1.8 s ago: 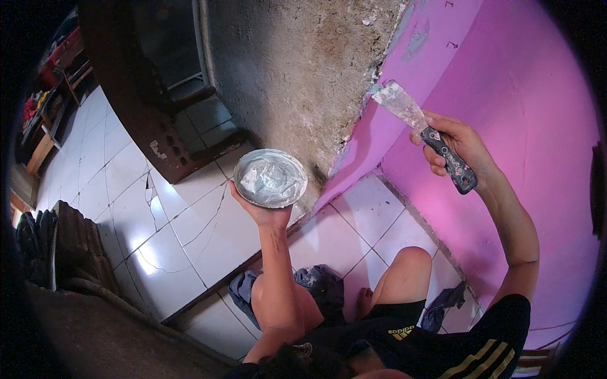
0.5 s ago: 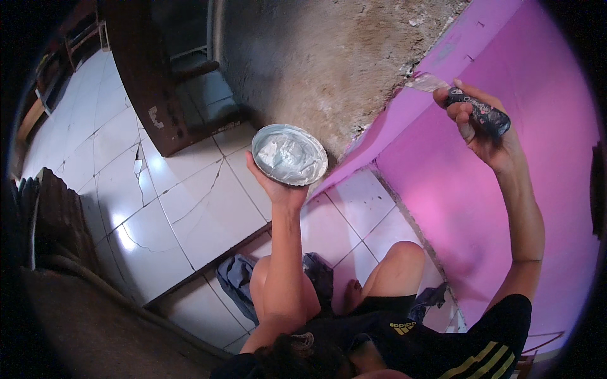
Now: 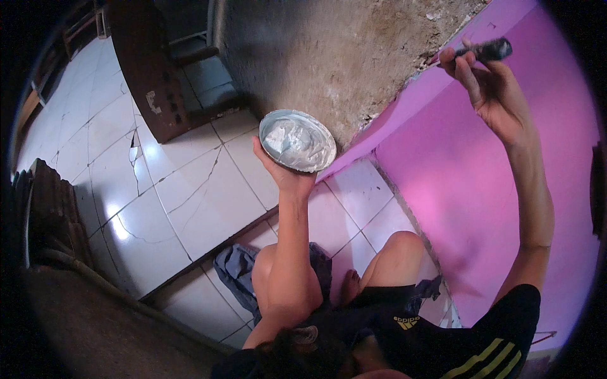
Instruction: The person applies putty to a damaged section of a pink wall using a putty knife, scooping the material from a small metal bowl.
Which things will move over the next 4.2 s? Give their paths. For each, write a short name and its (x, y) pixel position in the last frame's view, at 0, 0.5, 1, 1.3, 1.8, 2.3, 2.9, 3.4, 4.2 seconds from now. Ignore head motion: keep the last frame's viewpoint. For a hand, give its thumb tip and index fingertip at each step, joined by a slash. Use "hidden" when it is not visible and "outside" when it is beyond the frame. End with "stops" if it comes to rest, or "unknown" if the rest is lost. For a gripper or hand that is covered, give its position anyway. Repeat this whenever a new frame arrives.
small metal bowl of putty: (297, 141) (300, 142) (300, 139) (295, 142) (285, 144) (296, 143) stops
putty knife with black handle: (467, 55) (446, 20) (472, 25) (499, 99) (445, 113) (442, 107) (446, 110) (457, 141) (459, 114)
right hand: (479, 51)/(452, 52) (466, 16)/(435, 25) (480, 26)/(467, 24) (516, 104)/(492, 85) (448, 123)/(443, 103) (442, 125)/(439, 102) (448, 123)/(443, 100) (463, 132)/(447, 110) (464, 101)/(438, 96)

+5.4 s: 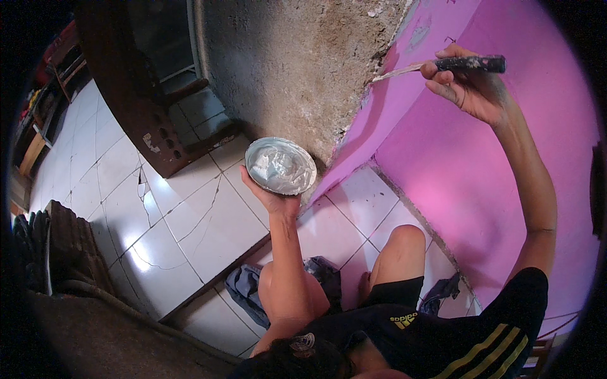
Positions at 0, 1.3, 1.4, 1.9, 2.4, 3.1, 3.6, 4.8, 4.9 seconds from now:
small metal bowl of putty: (281, 167) (281, 166) (281, 166) (281, 166) (281, 167) (280, 167) (283, 164) (318, 179) (316, 179)
putty knife with black handle: (436, 65) (417, 26) (416, 26) (418, 23) (426, 18) (470, 41) (384, 203) (372, 184) (373, 183)
right hand: (447, 49)/(429, 62) (441, 2)/(412, 20) (447, 1)/(413, 24) outside/(418, 21) outside/(426, 15) (521, 45)/(473, 36) (406, 217)/(398, 197) (401, 172)/(378, 174) (396, 177)/(373, 177)

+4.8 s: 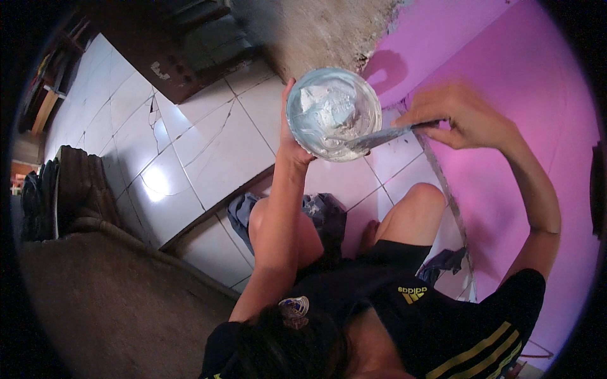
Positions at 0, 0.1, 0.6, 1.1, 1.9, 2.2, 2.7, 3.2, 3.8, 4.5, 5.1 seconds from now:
small metal bowl of putty: (333, 114) (332, 114) (296, 112) (301, 103) (295, 102) (295, 103) (292, 105) (296, 103) stops
putty knife with black handle: (394, 133) (395, 132) (350, 113) (402, 72) (394, 57) (392, 52) (383, 66) (407, 46) (400, 44) (378, 65) (429, 43)
left hand: (290, 81)/(335, 78) (288, 83)/(332, 80) (256, 93)/(289, 82) (254, 94)/(291, 79) (246, 97)/(285, 80) (246, 97)/(285, 80) (247, 98)/(284, 81) (248, 97)/(285, 80) (247, 97)/(284, 82) (249, 97)/(286, 83) (251, 95)/(289, 80)
right hand: (430, 128)/(403, 123) (423, 132)/(396, 125) (371, 119)/(356, 97) (395, 86)/(406, 66) (387, 71)/(395, 55) (385, 68)/(393, 52) (378, 83)/(386, 65) (398, 70)/(407, 48) (387, 65)/(399, 43) (374, 85)/(384, 66) (425, 77)/(432, 46)

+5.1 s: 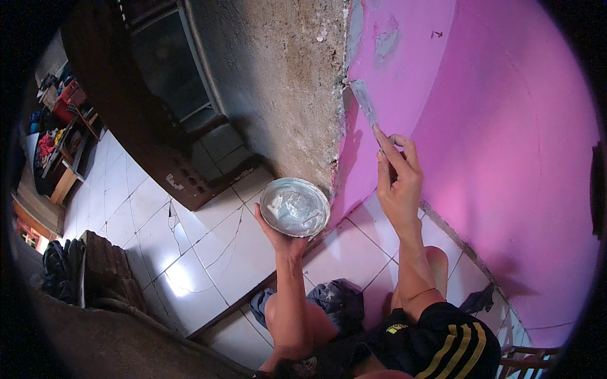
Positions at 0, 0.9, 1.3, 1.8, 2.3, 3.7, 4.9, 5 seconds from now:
putty knife with black handle: (377, 127) (385, 129) (372, 158) (377, 128) (380, 129) (378, 137) (365, 140) (365, 154)
right hand: (383, 158)/(378, 130) (397, 157)/(389, 131) (382, 185)/(372, 159) (382, 161)/(374, 131) (389, 155)/(383, 127) (395, 162)/(383, 137) (372, 175)/(365, 145) (370, 184)/(364, 156)

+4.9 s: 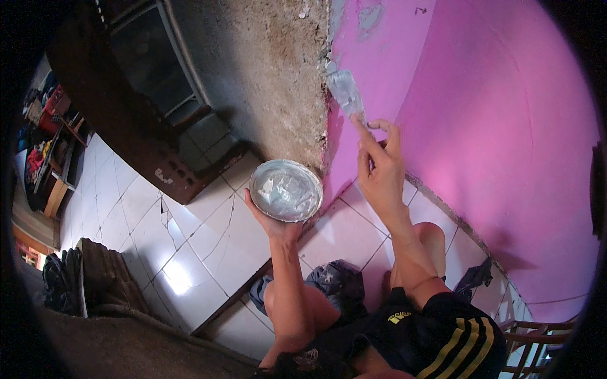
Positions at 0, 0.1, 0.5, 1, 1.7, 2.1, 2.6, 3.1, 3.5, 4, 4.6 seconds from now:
small metal bowl of putty: (286, 191) (286, 191) (287, 190) (285, 187) (293, 186) (308, 192) (318, 195) (311, 196) (298, 195) (281, 198) (262, 208)
putty knife with black handle: (357, 116) (357, 130) (364, 179) (332, 205) (367, 200) (369, 193) (364, 198) (362, 202) (346, 206) (336, 204) (330, 214)
right hand: (366, 151)/(357, 121) (365, 160)/(356, 132) (378, 187)/(367, 165) (351, 222)/(338, 209) (389, 207)/(369, 197) (390, 188)/(371, 184) (395, 184)/(369, 190) (385, 192)/(363, 195) (360, 199)/(343, 198) (346, 201)/(331, 199) (339, 214)/(327, 205)

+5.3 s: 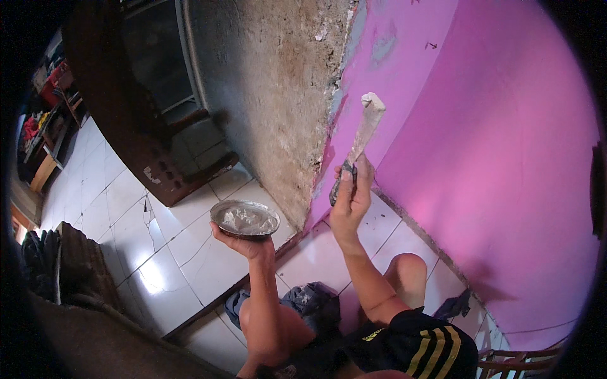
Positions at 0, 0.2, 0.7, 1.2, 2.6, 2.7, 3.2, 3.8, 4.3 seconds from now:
putty knife with black handle: (355, 153) (341, 146) (346, 144) (342, 141) (353, 141) (348, 141) (347, 163) (342, 161) (353, 147)
right hand: (345, 175)/(357, 152) (334, 169)/(343, 146) (334, 168)/(342, 147) (331, 165)/(338, 145) (348, 168)/(352, 143) (344, 166)/(348, 141) (344, 186)/(348, 162) (341, 184)/(345, 161) (346, 169)/(351, 149)

